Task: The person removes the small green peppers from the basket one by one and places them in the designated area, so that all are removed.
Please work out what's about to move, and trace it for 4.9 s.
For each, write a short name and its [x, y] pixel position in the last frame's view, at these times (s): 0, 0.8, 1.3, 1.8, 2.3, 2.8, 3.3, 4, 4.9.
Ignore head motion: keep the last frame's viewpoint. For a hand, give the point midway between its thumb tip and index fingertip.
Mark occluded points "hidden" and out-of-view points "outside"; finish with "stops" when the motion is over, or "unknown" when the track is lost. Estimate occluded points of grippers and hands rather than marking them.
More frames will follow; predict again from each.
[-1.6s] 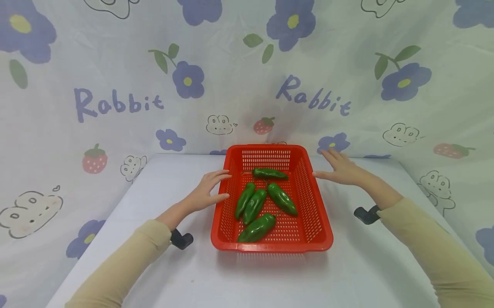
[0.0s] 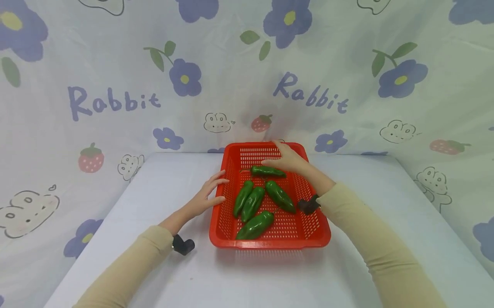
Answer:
small green pepper: [280, 197] [280, 197] [280, 197] [280, 197] [280, 197] [280, 195] [278, 190] [277, 181] [298, 175]
right hand: [259, 151] [261, 171] [262, 180] [263, 185] [263, 188] [264, 187] [263, 181] [265, 169] [287, 160]

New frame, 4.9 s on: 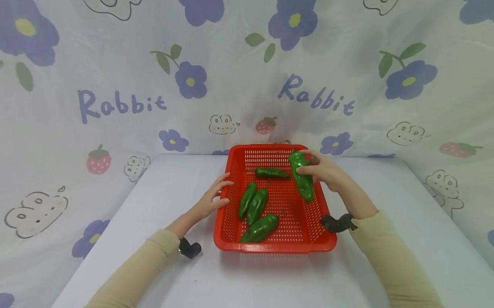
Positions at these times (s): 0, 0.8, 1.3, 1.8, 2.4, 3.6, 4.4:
small green pepper: [303, 177] [344, 184] [345, 189] [340, 193] [340, 200] [341, 200] [336, 200]
right hand: [292, 162] [335, 167] [338, 174] [335, 178] [335, 186] [337, 191] [341, 185]

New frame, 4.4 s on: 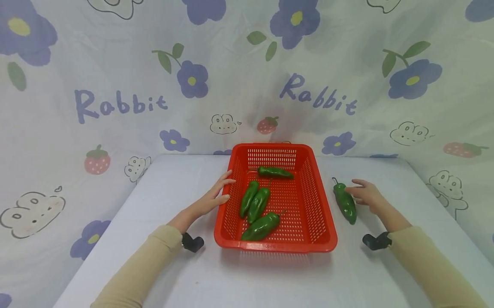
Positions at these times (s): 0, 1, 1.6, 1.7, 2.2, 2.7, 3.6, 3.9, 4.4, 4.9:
right hand: [344, 185] [329, 151] [303, 140] [298, 140] [277, 144] [260, 156] [259, 169] [258, 171] [258, 175] [256, 175]

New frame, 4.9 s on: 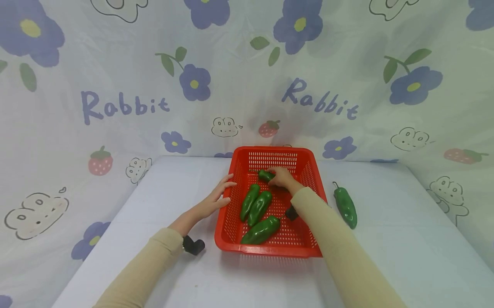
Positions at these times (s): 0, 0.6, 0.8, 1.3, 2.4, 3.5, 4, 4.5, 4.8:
small green pepper: [269, 177] [269, 176] [269, 174] [271, 172] [281, 159] [322, 167] [339, 170] [353, 177] [356, 184]
right hand: [257, 178] [260, 176] [259, 174] [258, 170] [268, 153] [311, 159] [330, 162] [345, 168] [349, 175]

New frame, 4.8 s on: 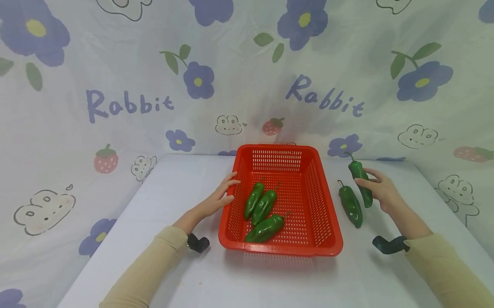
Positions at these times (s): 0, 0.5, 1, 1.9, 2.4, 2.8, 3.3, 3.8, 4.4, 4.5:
small green pepper: [361, 182] [364, 197] [365, 204] [364, 206] [358, 200] stops
right hand: [355, 173] [358, 187] [359, 194] [358, 196] [360, 193] [362, 186] [352, 176] [337, 163] [309, 150] [304, 150]

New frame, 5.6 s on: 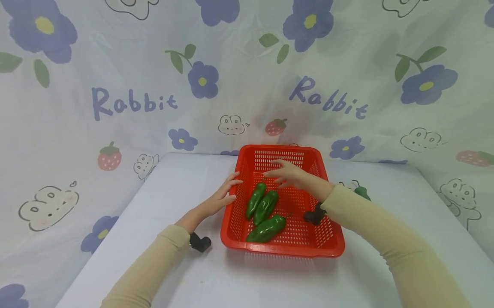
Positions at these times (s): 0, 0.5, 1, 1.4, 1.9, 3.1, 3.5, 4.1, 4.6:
small green pepper: [255, 199] [255, 199] [255, 199] [253, 203] [253, 200] [253, 197] [257, 194] [265, 192] [275, 190]
right hand: [260, 169] [256, 174] [251, 179] [248, 182] [245, 189] [245, 186] [248, 182] [256, 179] [267, 175]

